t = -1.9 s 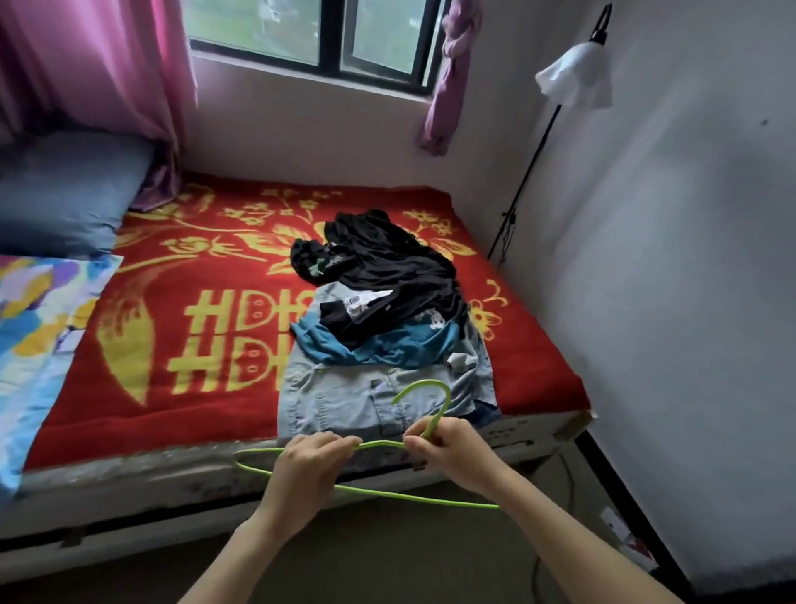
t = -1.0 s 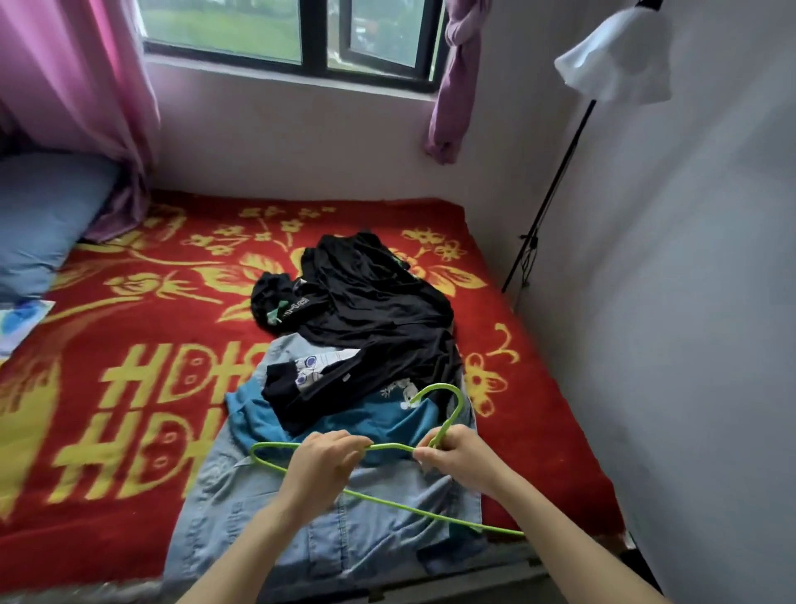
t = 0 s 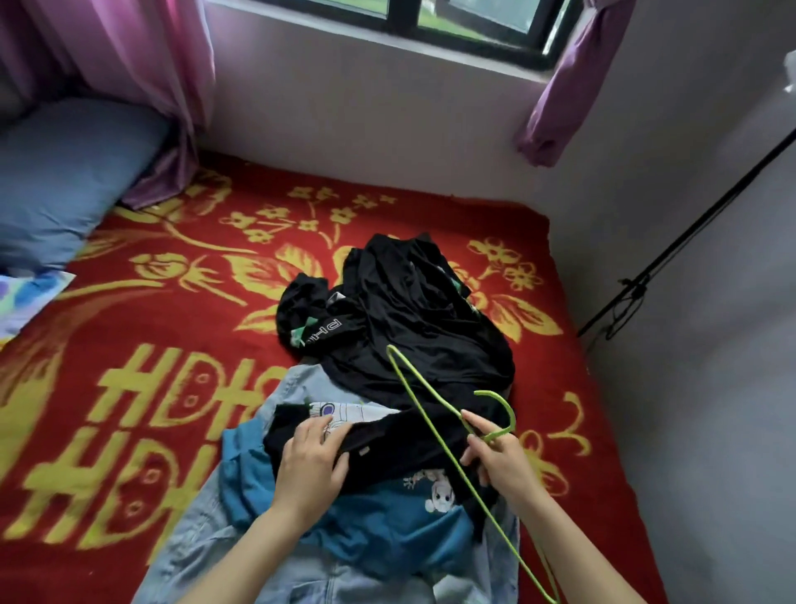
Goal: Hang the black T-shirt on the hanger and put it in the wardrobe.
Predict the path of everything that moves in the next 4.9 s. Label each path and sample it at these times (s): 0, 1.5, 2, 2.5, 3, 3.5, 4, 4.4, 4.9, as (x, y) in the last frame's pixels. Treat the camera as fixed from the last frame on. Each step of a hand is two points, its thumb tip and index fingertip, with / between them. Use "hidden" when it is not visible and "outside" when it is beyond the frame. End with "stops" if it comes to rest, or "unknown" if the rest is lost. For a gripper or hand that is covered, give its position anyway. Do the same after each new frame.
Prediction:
green clothes hanger: (463, 438) (479, 351) (456, 408) (481, 475) (531, 458) (473, 487) (452, 496) (454, 508) (485, 505)
black shirt with Angel print: (398, 318) (404, 329) (403, 367) (397, 416) (401, 456) (384, 482) (381, 464) (382, 463) (373, 476)
left hand: (344, 469)/(348, 434) (363, 413)/(356, 392) (420, 435)/(423, 434) (422, 492)/(425, 485) (365, 449)/(380, 462) (340, 510)/(338, 489) (400, 534)/(378, 513) (395, 533)/(372, 532) (337, 554)/(352, 518)
right hand: (470, 435)/(459, 409) (461, 376)/(468, 377) (446, 434)/(468, 428) (439, 525)/(456, 506) (503, 461)/(538, 468) (443, 484)/(475, 495) (415, 500)/(457, 514) (416, 516)/(458, 534) (478, 512)/(465, 513)

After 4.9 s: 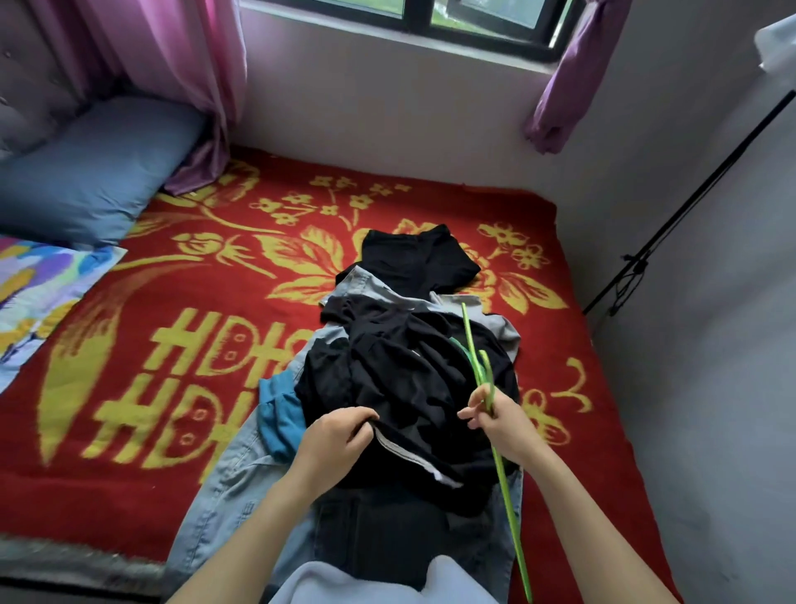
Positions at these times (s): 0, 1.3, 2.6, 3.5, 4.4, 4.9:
green clothes hanger: (486, 405) (480, 425) (536, 408) (474, 384) (403, 310) (354, 306)
black shirt with Angel print: (392, 405) (415, 405) (387, 385) (391, 419) (368, 385) (380, 378)
left hand: (368, 421)/(378, 413) (405, 391)/(400, 395) (355, 293)/(362, 297) (425, 354)/(424, 351) (364, 304)/(371, 289) (324, 309)/(332, 289)
right hand: (481, 413)/(470, 409) (472, 408)/(474, 425) (547, 366)/(562, 411) (486, 334)/(478, 362) (463, 421)/(465, 404) (562, 399)/(576, 403)

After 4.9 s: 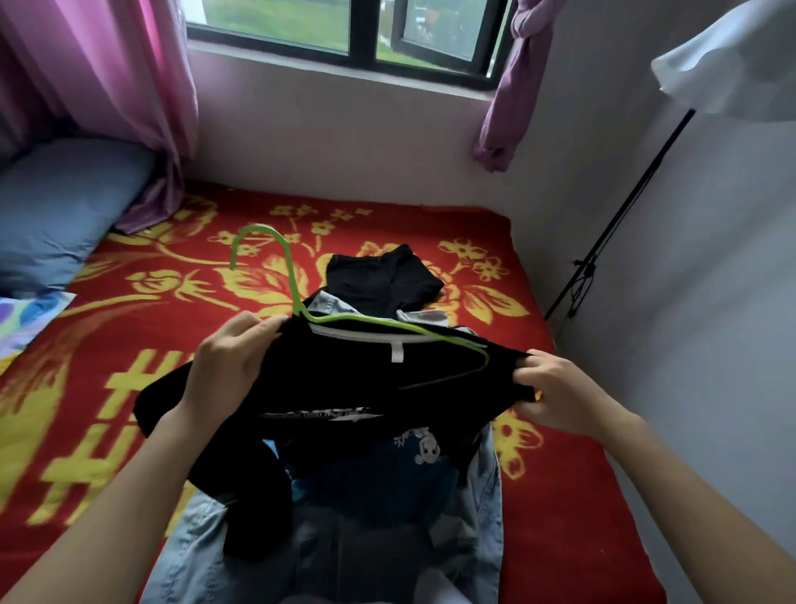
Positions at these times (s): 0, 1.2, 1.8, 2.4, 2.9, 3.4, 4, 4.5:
green clothes hanger: (311, 330) (344, 155) (328, 168) (390, 210) (427, 242) (389, 217) outside hidden
black shirt with Angel print: (342, 399) (343, 296) (343, 298) (350, 344) (360, 371) (348, 375) (159, 532) hidden
left hand: (281, 336)/(288, 315) (274, 156)/(277, 132) (246, 178)/(246, 159) (308, 225)/(308, 208) (253, 267)/(279, 260) (237, 263)/(259, 258) outside unknown
right hand: (518, 401)/(531, 403) (432, 157)/(444, 163) (496, 121)/(504, 114) (431, 214)/(444, 223) (458, 255)/(462, 262) (426, 225)/(437, 241) (105, 327)/(151, 336) unknown

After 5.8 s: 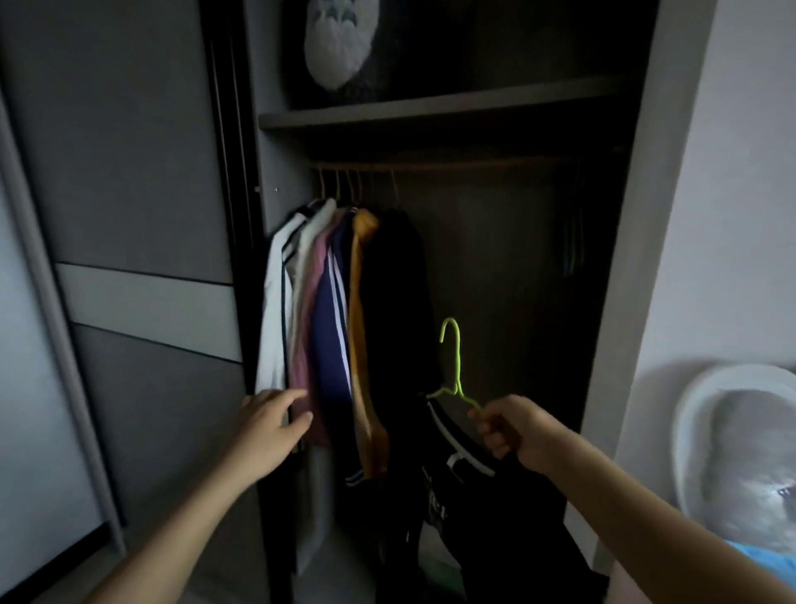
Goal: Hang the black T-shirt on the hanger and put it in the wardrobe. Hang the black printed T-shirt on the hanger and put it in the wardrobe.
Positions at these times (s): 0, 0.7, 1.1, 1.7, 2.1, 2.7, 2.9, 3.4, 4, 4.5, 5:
green clothes hanger: (456, 396) (445, 230) (426, 184) (405, 204) (403, 210) (403, 210) (403, 210) (403, 210) hidden hidden hidden
black shirt with Angel print: (491, 523) (427, 295) (402, 256) (390, 267) (390, 269) (390, 269) (390, 269) (390, 269) (390, 269) (390, 269) hidden
blue clothes hanger: hidden (588, 216) (588, 216) (588, 216) (588, 216) (588, 216) (584, 225) (554, 203) (517, 353) (569, 496) outside
left hand: (305, 412)/(302, 389) (337, 270)/(334, 261) (341, 236)/(341, 232) (344, 240)/(345, 234) (355, 238)/(357, 231) (442, 265)/(445, 266) (451, 276)/(454, 279) (445, 283)/(451, 281) (462, 334)/(469, 327) (497, 452)/(515, 443) outside
right hand: (480, 419)/(474, 422) (435, 231)/(444, 233) (426, 185)/(419, 191) (404, 210)/(399, 214) (418, 202)/(417, 213) (572, 243)/(582, 229) (581, 243)/(590, 239) (566, 239)/(570, 236) (547, 334)/(558, 334) (685, 576)/(698, 578) unknown

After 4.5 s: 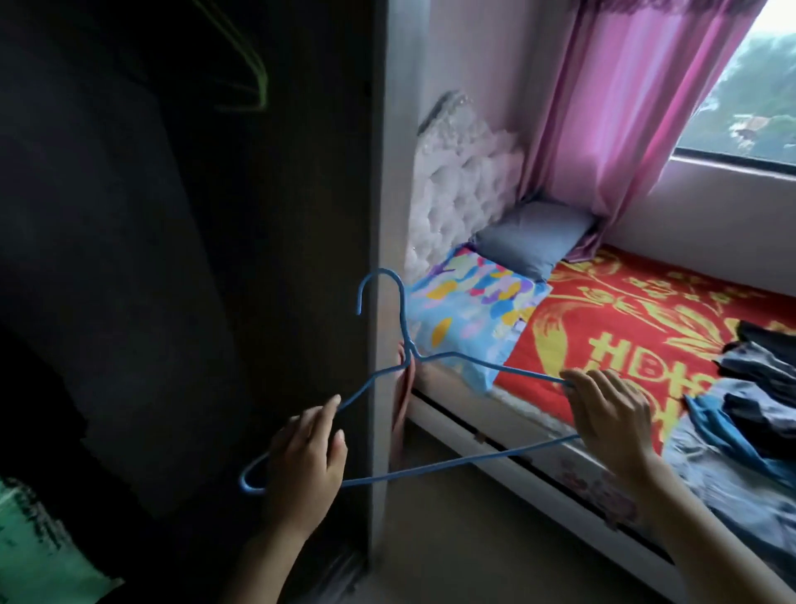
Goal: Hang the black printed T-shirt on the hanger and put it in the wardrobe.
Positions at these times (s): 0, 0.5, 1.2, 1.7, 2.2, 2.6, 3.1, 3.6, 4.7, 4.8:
blue clothes hanger: (410, 392) (732, 516) outside outside outside outside outside outside outside outside
black and teal printed shirt: (752, 417) (752, 417) (752, 417) (752, 417) (752, 417) (752, 417) (752, 417) (752, 417) (752, 417) outside
left hand: (340, 429)/(337, 396) (650, 524)/(646, 476) outside outside outside outside outside outside outside outside
right hand: (567, 378)/(564, 371) outside outside outside outside outside outside outside outside outside

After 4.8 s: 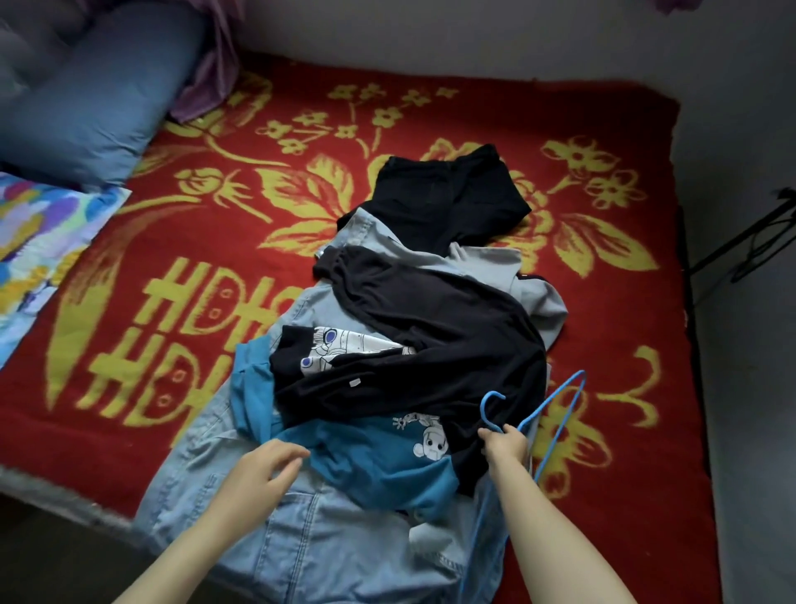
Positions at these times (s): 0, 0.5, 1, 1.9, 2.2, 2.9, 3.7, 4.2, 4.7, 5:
blue clothes hanger: (525, 455) (537, 473) (608, 426) (480, 603) (547, 596) (476, 565) (479, 563) (547, 565) hidden hidden
black and teal printed shirt: (398, 380) (395, 377) (393, 403) (396, 530) (410, 537) (397, 503) (394, 498) (395, 504) (345, 308) (284, 263)
left hand: (302, 460)/(315, 459) (308, 471)/(319, 476) (316, 450)/(322, 465) (411, 453)/(430, 408) (334, 433)/(357, 415) (253, 523)/(285, 543) (266, 486)/(279, 518) (205, 407)/(212, 415) unknown
right hand: (473, 433)/(485, 431) (518, 453)/(524, 458) (582, 397)/(591, 418) (407, 498)/(411, 571) (476, 551)/(533, 592) (437, 571)/(469, 585) (430, 527)/(450, 550) (552, 529)/(562, 530) unknown

